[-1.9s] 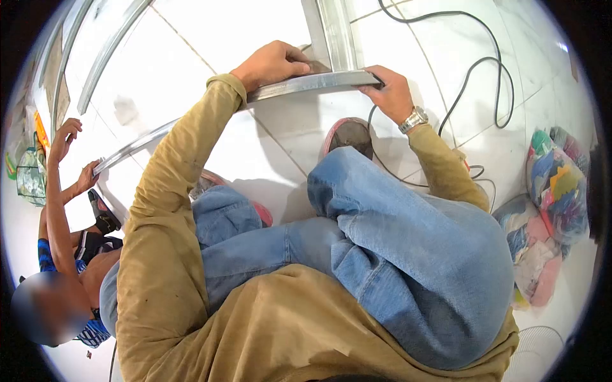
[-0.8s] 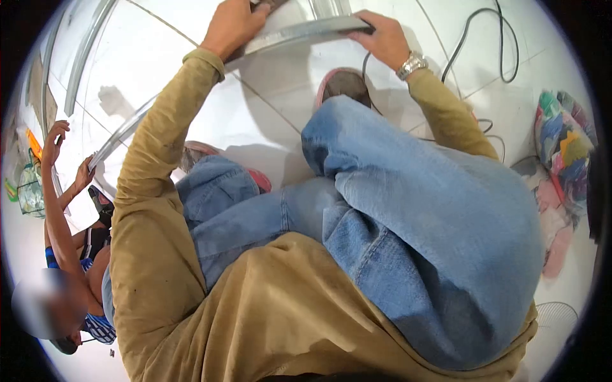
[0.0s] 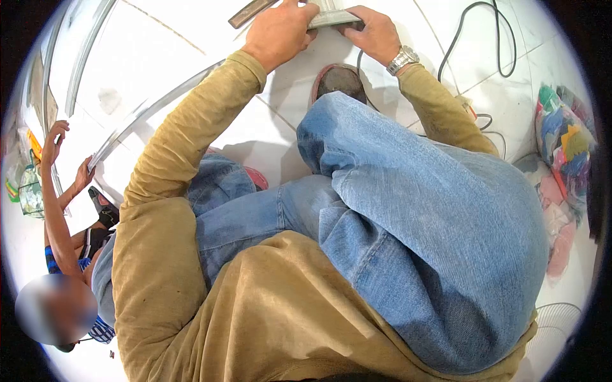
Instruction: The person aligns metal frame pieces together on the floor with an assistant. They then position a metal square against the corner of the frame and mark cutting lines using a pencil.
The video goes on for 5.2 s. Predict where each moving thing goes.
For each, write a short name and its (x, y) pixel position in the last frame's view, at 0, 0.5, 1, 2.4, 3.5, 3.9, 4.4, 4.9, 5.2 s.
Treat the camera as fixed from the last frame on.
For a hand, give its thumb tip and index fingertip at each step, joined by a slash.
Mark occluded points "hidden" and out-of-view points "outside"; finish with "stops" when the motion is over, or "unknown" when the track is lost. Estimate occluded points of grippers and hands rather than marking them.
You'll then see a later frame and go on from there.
long metal tube with mitered end: (210, 69) (211, 68) (212, 68) (231, 50) (232, 49) (224, 53) (215, 58) (215, 59) (220, 56)
metal try square with brown handle: (251, 11) (251, 11) (251, 11) (289, 3) (290, 4) outside outside outside (272, 2)
left hand: (306, 29)/(309, 14) (308, 28)/(308, 16) (308, 34)/(307, 11) (282, 18)/(282, 11) (284, 18)/(283, 12) outside outside unknown

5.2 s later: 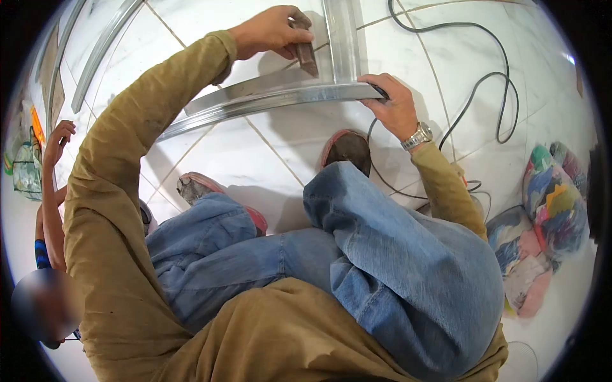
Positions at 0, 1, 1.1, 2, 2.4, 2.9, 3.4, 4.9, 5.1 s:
long metal tube with mitered end: (244, 106) (230, 111) (222, 112) (232, 110) (243, 105) (228, 120) (226, 120) (255, 99) (253, 99)
metal try square with brown handle: (304, 62) (332, 68) (333, 63) (330, 63) (289, 36) (275, 36) stops
left hand: (315, 36)/(309, 30) (331, 41)/(328, 42) (332, 40)/(327, 41) (328, 35)/(322, 38) (296, 19)/(285, 5) (337, 99)/(329, 84) (341, 98)/(330, 84) (337, 102)/(336, 81) (337, 102)/(337, 80)

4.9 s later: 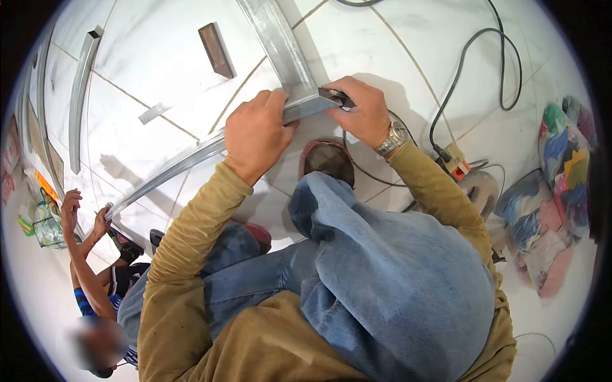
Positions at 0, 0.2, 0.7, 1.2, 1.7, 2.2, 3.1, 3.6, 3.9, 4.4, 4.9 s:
long metal tube with mitered end: (206, 150) (205, 150) (207, 151) (208, 151) (204, 156) (217, 135) (209, 146) (210, 147) (209, 147) (198, 150) (200, 150)
metal try square with brown handle: (218, 57) (218, 57) (218, 57) (218, 57) (218, 57) (231, 36) (282, 67) (288, 71) stops
left hand: (291, 122)/(283, 100) (290, 122)/(283, 99) (290, 121)/(284, 100) (293, 120)/(284, 99) (298, 121)/(282, 104) (222, 53)/(189, 43) (260, 64)/(261, 69) (264, 71)/(266, 65) (264, 71)/(265, 77) stops

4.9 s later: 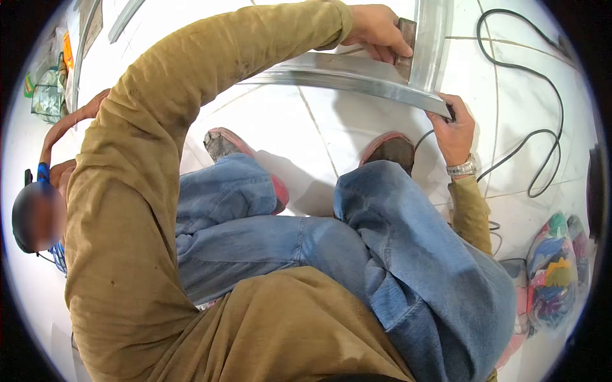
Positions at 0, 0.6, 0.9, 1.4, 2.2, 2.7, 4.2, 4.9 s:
long metal tube with mitered end: (285, 75) (297, 76) (297, 77) (285, 77) (295, 76) (301, 78) (370, 85) (271, 77)
metal try square with brown handle: (404, 63) (401, 63) (404, 60) (407, 51) (385, 49) (388, 71) hidden (355, 20)
left hand: (408, 50)/(401, 57) (410, 52)/(403, 57) (413, 51)/(407, 54) (411, 40)/(405, 45) (370, 39)/(373, 33) (369, 70)/(371, 64) (360, 95)/(362, 74) (342, 92)/(367, 72)
right hand: (429, 109)/(436, 94) (428, 110)/(435, 96) (428, 109)/(436, 94) (429, 108)/(436, 93) (428, 110)/(437, 96) (429, 110)/(436, 95) (435, 113)/(446, 99) (444, 77)/(444, 68)

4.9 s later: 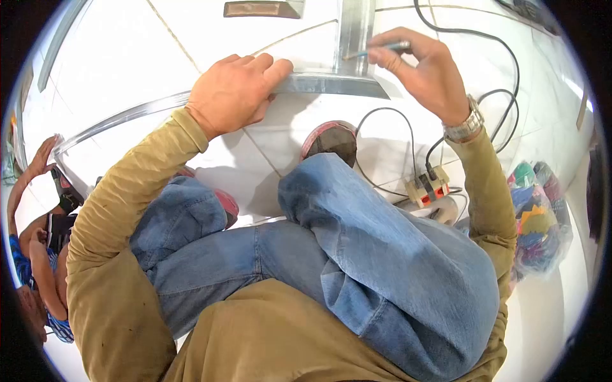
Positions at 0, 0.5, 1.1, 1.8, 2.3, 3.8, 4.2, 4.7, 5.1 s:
long metal tube with mitered end: (182, 99) (187, 99) (186, 100) (179, 104) (178, 104) (106, 133) (104, 120) (159, 106) (153, 102)
rectangular metal tube with square end: (355, 31) (355, 31) (355, 31) (355, 31) (355, 31) outside outside (352, 41) (354, 49)
blue pencil: (378, 50) (386, 66) (392, 68) hidden hidden hidden hidden hidden hidden
left hand: (261, 95)/(284, 68) (262, 95)/(287, 67) (263, 93)/(288, 67) (263, 94)/(285, 68) (264, 92)/(286, 67) (209, 81)/(228, 63) (216, 76)/(220, 50) (237, 35)/(248, 18) (290, 55)/(295, 25)
right hand: (373, 57)/(373, 47) (387, 65)/(377, 54) (414, 75)/(418, 75) (379, 86)/(388, 86) (370, 81)/(374, 72) (385, 8)/outside (379, 4)/outside outside outside

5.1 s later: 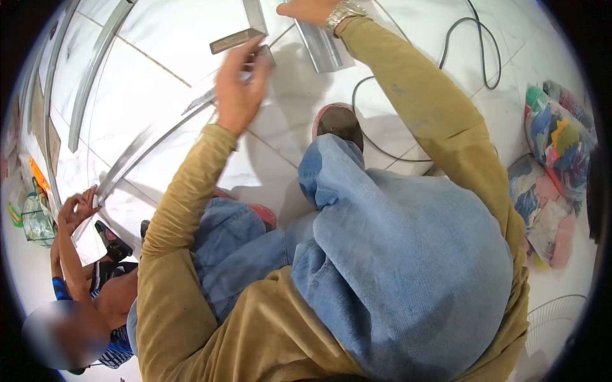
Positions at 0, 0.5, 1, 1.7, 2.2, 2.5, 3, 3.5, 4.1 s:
rectangular metal tube with square end: (320, 43) (311, 33) (306, 36) hidden (97, 65) (129, 66) (118, 125) stops
metal try square with brown handle: (244, 36) (244, 36) (244, 36) (235, 27) (122, 108) (140, 155) (162, 142) (160, 132) (157, 119)
blue pencil: hidden hidden hidden hidden outside (178, 8) (164, 33) (148, 74) (196, 110)
left hand: (267, 61)/(261, 39) (305, 43)/(320, 38) (305, 47)/(323, 40) (226, 56)/(228, 35) (125, 121)/(126, 100) (148, 163)/(142, 147) (170, 154)/(165, 133) (96, 153)/(91, 139) (146, 116)/(162, 119)
right hand: (284, 5)/outside (282, 3)/outside outside outside (157, 38)/(187, 9) (158, 52)/(183, 26) (161, 34)/(172, 16) (121, 56)/(143, 56) (181, 128)/(195, 116)

